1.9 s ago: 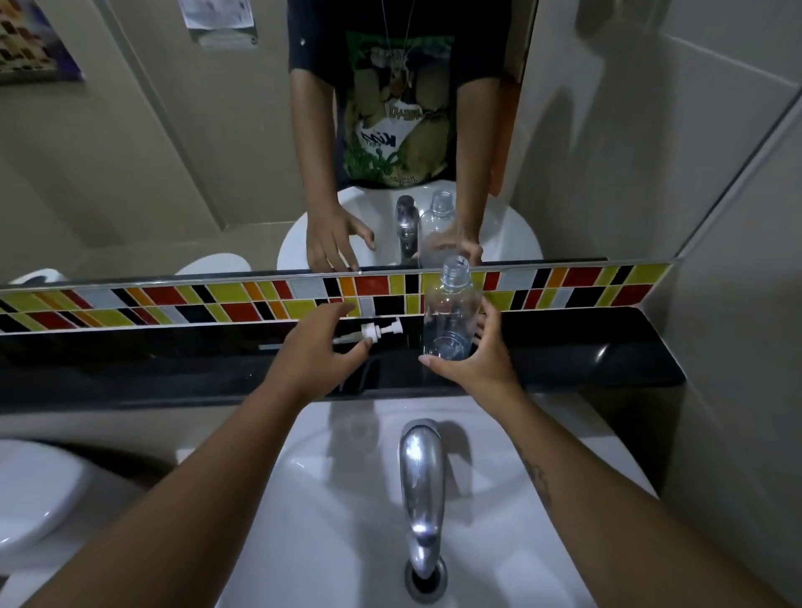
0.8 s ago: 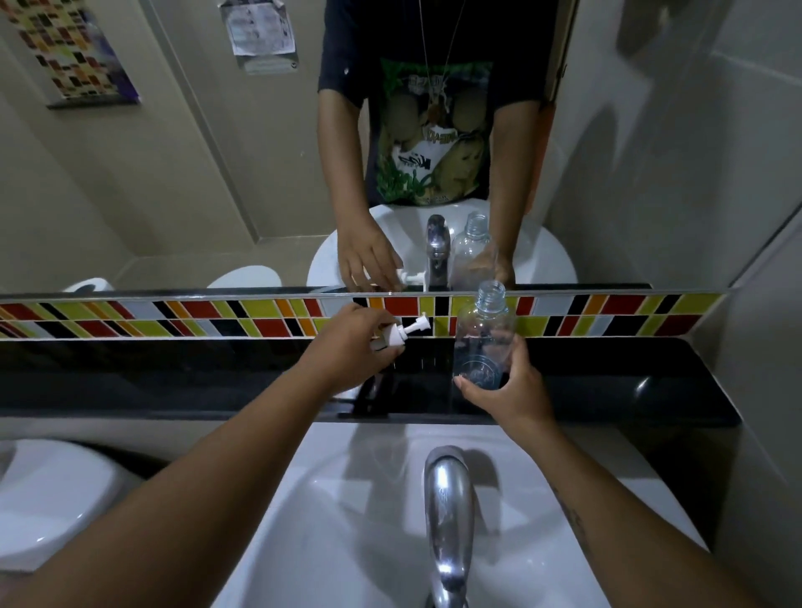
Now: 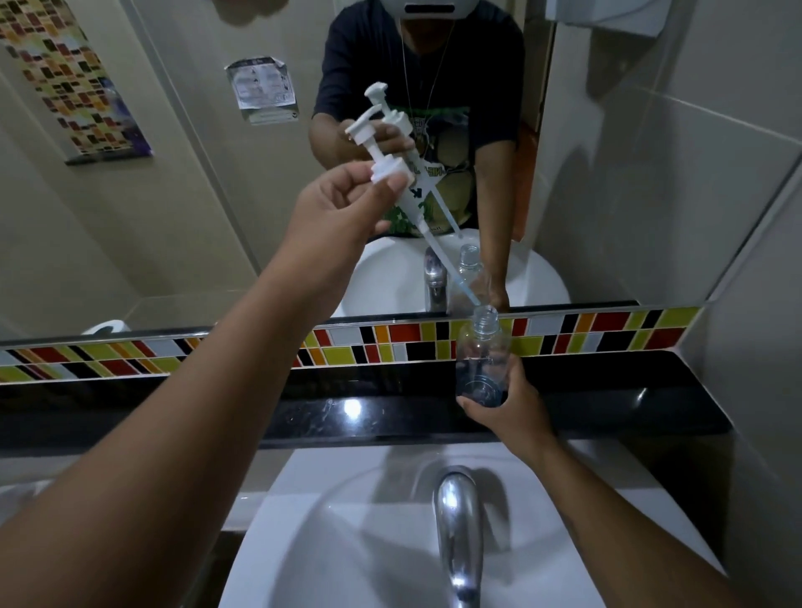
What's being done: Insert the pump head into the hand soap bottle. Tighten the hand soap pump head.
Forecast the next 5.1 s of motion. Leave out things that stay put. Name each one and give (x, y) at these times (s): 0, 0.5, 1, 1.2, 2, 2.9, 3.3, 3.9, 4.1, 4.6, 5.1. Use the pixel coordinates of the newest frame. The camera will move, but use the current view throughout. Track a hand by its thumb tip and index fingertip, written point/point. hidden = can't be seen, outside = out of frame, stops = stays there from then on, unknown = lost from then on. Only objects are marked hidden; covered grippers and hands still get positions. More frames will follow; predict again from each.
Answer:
clear plastic soap bottle: (482, 361) (482, 362) (482, 361) (482, 362) (481, 364) (473, 357) (465, 356) stops
white pump head with tube: (391, 173) (434, 206) (481, 271) (481, 279) (484, 307) (478, 302) (464, 301) stops
left hand: (396, 183)/(398, 177) (438, 223)/(439, 216) (489, 284)/(484, 275) (487, 293)/(485, 282) (489, 326)/(481, 307) (488, 378)/(465, 334) (482, 392)/(458, 348) (484, 398)/(457, 366) (483, 398)/(457, 364) stops
right hand: (457, 403)/(487, 361) (457, 402)/(487, 359) (457, 402)/(486, 358) (457, 402)/(487, 358) (458, 400)/(488, 355) (471, 404)/(490, 359) (486, 402)/(493, 361) (460, 312)/(453, 289) (464, 308)/(450, 286) (464, 310)/(449, 288) (452, 327)/(462, 279)

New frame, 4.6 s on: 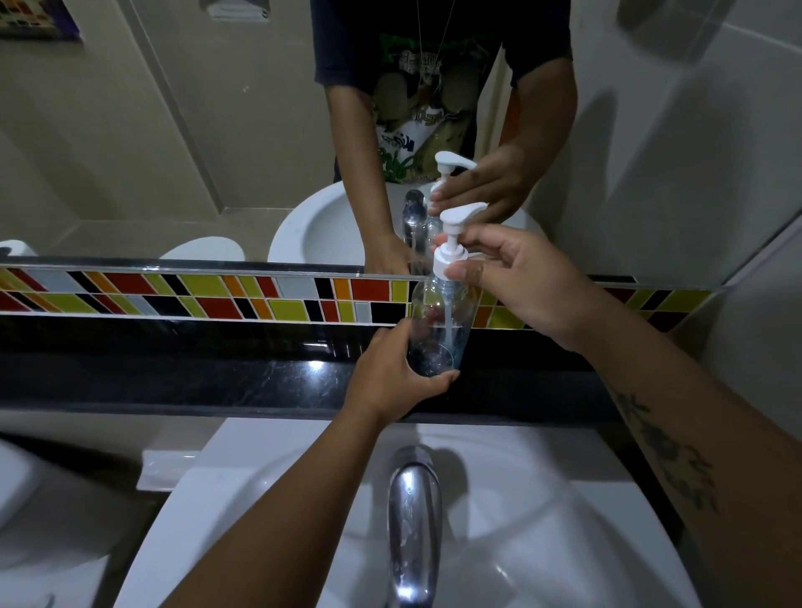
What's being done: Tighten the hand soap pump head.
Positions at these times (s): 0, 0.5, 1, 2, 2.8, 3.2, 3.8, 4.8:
right hand: (449, 268)/(433, 238) (431, 290)/(450, 228) (425, 277)/(450, 241) (439, 273)/(440, 240) (418, 282)/(448, 247) (436, 277)/(438, 246) (435, 275)/(434, 242) (429, 273)/(436, 242)

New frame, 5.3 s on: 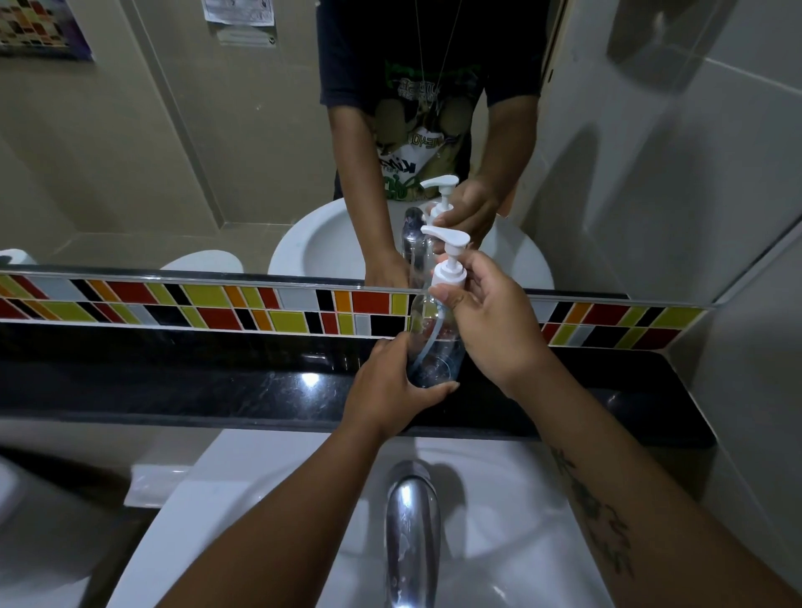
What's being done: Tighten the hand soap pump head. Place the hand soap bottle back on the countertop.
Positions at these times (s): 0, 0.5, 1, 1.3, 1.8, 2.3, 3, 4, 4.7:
clear plastic soap bottle: (437, 336) (438, 337) (440, 336) (439, 336) (438, 337) (439, 337) (440, 336) (391, 329) (391, 328)
white pump head with tube: (449, 273) (450, 274) (448, 276) (449, 277) (449, 277) (449, 277) (449, 275) (393, 263) (395, 262)
left hand: (457, 385)/(426, 341) (461, 389)/(426, 349) (459, 388)/(424, 347) (459, 387)/(423, 346) (459, 387)/(424, 345) (457, 387)/(424, 346) (465, 399)/(418, 336) (379, 381)/(372, 341) (317, 372)/(276, 336)
right hand: (433, 286)/(437, 251) (428, 293)/(440, 250) (441, 245)/(443, 213) (442, 251)/(439, 233) (466, 249)/(435, 237) (465, 252)/(438, 254) (469, 355)/(487, 289) (399, 378)/(412, 344) (445, 378)/(491, 348)

